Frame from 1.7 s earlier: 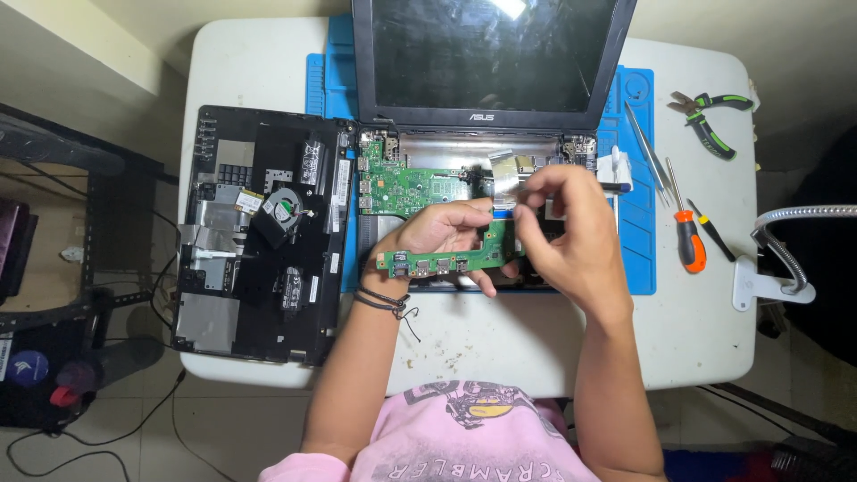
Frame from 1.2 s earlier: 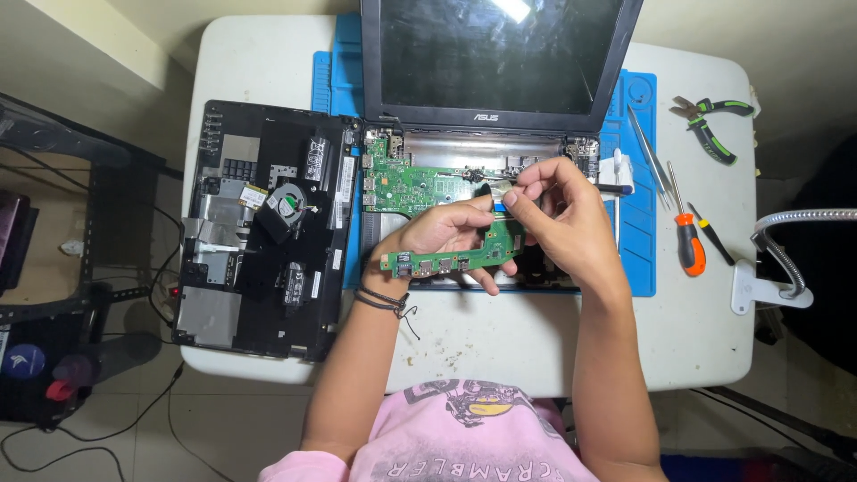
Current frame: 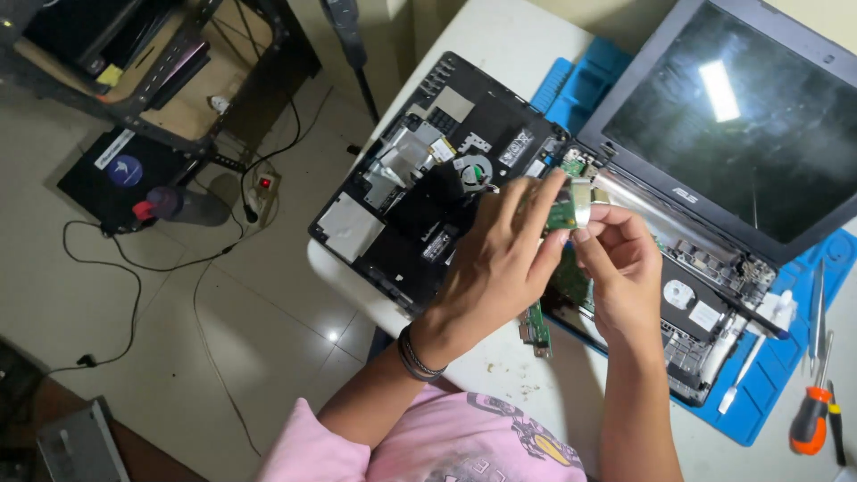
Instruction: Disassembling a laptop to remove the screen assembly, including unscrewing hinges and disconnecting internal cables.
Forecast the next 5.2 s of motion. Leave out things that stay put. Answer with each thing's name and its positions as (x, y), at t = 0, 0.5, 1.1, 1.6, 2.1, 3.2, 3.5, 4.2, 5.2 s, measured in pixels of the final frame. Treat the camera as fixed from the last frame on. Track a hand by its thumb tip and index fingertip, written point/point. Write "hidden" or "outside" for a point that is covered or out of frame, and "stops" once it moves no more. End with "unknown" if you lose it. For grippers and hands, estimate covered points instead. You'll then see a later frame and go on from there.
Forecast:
green I/O circuit board with ribbon cable: (557, 221) (489, 180) (472, 182) (468, 183) (479, 187) (471, 213) stops
long black screwdriver with blue cap: (710, 287) (710, 287) (710, 287) (710, 287) (710, 287) (749, 314) (768, 322) (772, 325) (825, 367)
left hand: (560, 232)/(561, 167) (478, 187)/(468, 137) (469, 193)/(459, 143) (470, 197)/(460, 148) (513, 206)/(509, 158) (678, 285)/(705, 257) (706, 280)/(718, 267) (700, 277)/(714, 272) (699, 292)/(717, 276)
right hand: (576, 229)/(587, 212) (513, 200)/(523, 181) (496, 204)/(502, 174) (503, 208)/(508, 182) (660, 274)/(666, 259) (790, 331)/(783, 332) (812, 338)/(799, 336) outside outside

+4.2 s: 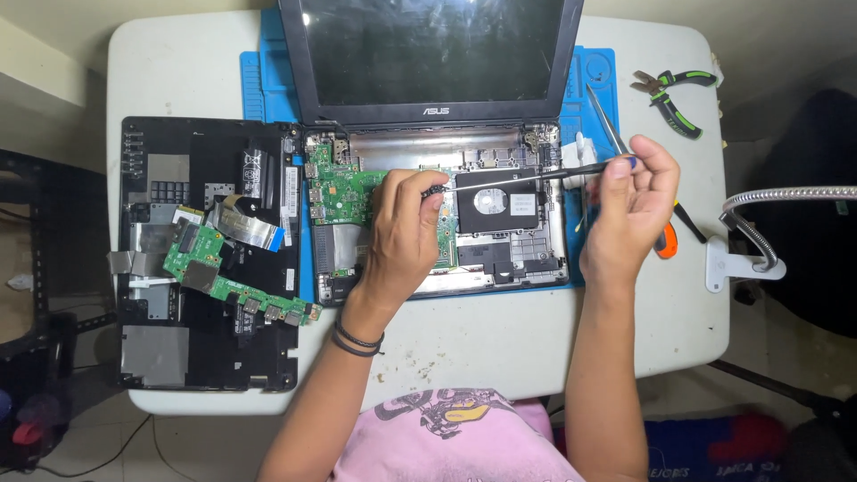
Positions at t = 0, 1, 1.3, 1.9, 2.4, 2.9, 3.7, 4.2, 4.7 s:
long black screwdriver with blue cap: (538, 177) (581, 196) (575, 195) (523, 200) (512, 200) (510, 200) (508, 202) (497, 210) (500, 207)
left hand: (433, 195)/(448, 177) (447, 206)/(448, 181) (443, 205)/(449, 188) (398, 189)/(412, 169) (395, 186)/(409, 164) (396, 187)/(410, 165) (395, 189)/(414, 173) (390, 186)/(412, 175) (399, 190)/(418, 176)
right hand: (620, 162)/(636, 144) (693, 171)/(675, 179) (681, 173)/(676, 180) (578, 203)/(576, 204) (554, 203)/(551, 199) (555, 204)/(548, 201) (552, 208)/(548, 203) (531, 219)/(523, 211) (536, 219)/(534, 210)

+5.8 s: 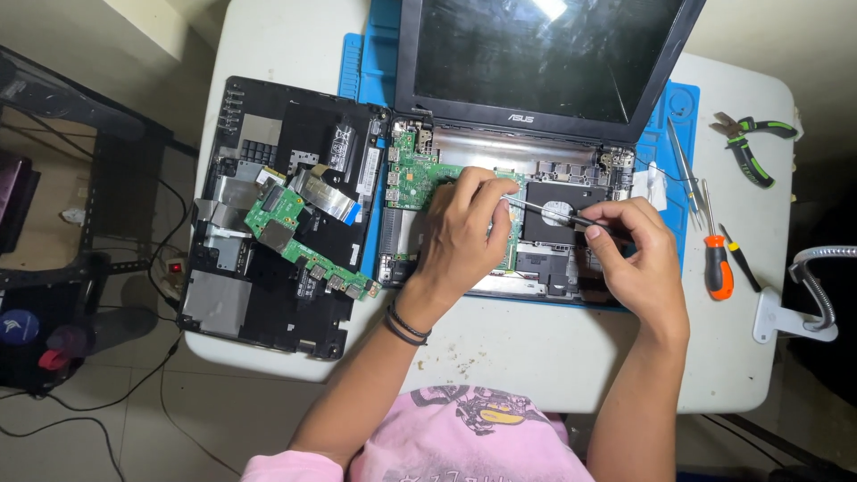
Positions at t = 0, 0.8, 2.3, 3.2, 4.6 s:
left hand: (500, 200)/(514, 191) (506, 213)/(518, 205) (509, 205)/(521, 196) (463, 171)/(426, 140) (453, 173)/(418, 148)
right hand: (590, 224)/(586, 214) (578, 232)/(573, 219) (579, 229)/(573, 216) (626, 178)/(641, 164) (619, 164)/(616, 191)

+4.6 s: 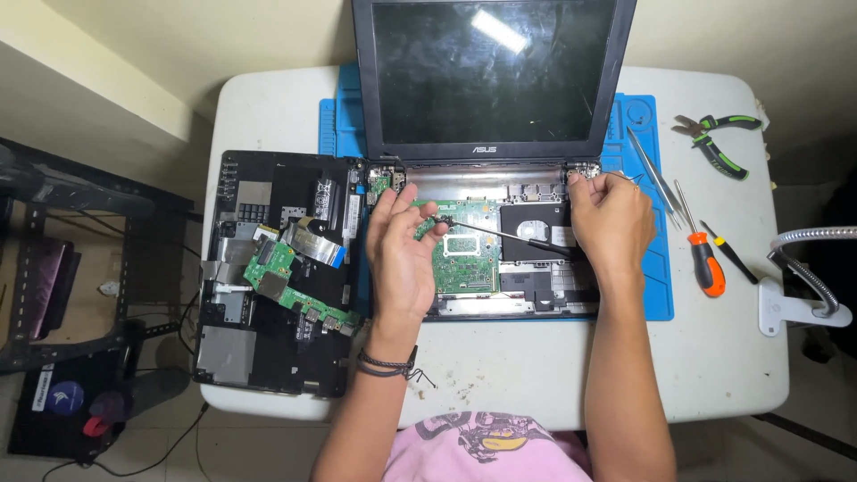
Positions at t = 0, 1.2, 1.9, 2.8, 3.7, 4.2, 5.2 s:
ASUS laptop screen assembly: (490, 74) (490, 74) (490, 74) (492, 73) (500, 70) (497, 63) (522, 73)
left hand: (416, 211)/(389, 192) (427, 211)/(388, 188) (420, 207)/(389, 186) (373, 151)/(360, 126) (367, 141)/(355, 116) (370, 143)/(355, 108) (369, 164)/(351, 120)
right hand: (579, 180)/(581, 206) (577, 186)/(582, 190) (579, 187)/(583, 191) (598, 151)/(604, 137) (607, 141)/(615, 123) (607, 138)/(614, 120) (643, 149)/(652, 132)

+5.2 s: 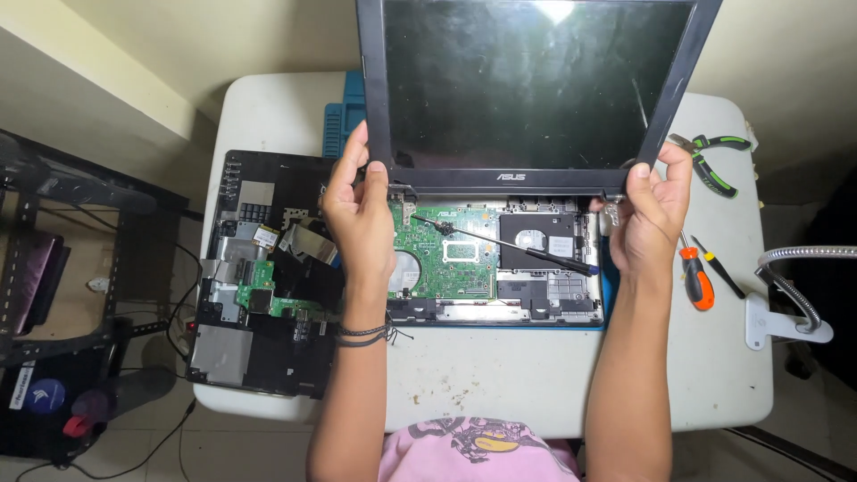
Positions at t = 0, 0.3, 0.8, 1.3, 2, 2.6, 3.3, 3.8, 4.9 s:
ASUS laptop screen assembly: (526, 86) (536, 98) (549, 91) (522, 99) (519, 118) (518, 121) (522, 123) (500, 104) (517, 130)
left hand: (374, 168)/(358, 125) (392, 176)/(376, 136) (447, 197)/(421, 182) (484, 208)/(474, 198) (490, 232)/(490, 214) (490, 233)/(491, 215) unknown
right hand: (639, 163)/(648, 148) (654, 176)/(655, 164) (656, 182)/(653, 172) (648, 184)/(646, 171) (648, 200)/(644, 184) (647, 203)/(643, 188) (652, 206)/(649, 190) (628, 241)/(644, 228) (650, 229)/(653, 204)

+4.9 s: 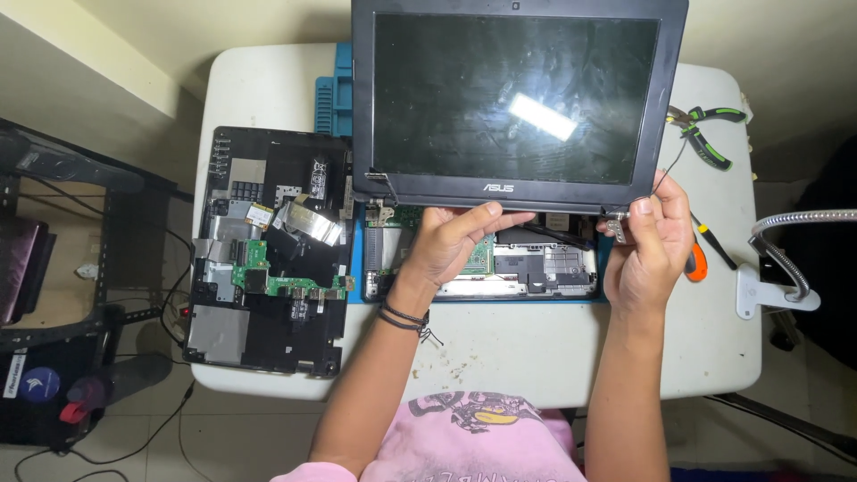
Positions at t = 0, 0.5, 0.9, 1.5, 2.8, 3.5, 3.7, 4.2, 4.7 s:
ASUS laptop screen assembly: (512, 99) (511, 99) (510, 99) (495, 95) (424, 62) (484, 102) (481, 106) (497, 126) (494, 137)
left hand: (493, 218)/(491, 191) (491, 215)/(490, 187) (490, 214)/(488, 186) (484, 207)/(483, 178) (449, 190)/(448, 162) (478, 205)/(476, 176) (477, 207)/(476, 179) (473, 208)/(485, 188) (473, 224)/(482, 205)
right hand: (644, 199)/(647, 175) (637, 200)/(644, 178) (636, 200)/(642, 178) (640, 205)/(642, 186) (567, 225)/(563, 214) (605, 187)/(594, 173) (605, 184)/(595, 174) (642, 190)/(596, 170) (655, 221)/(590, 167)

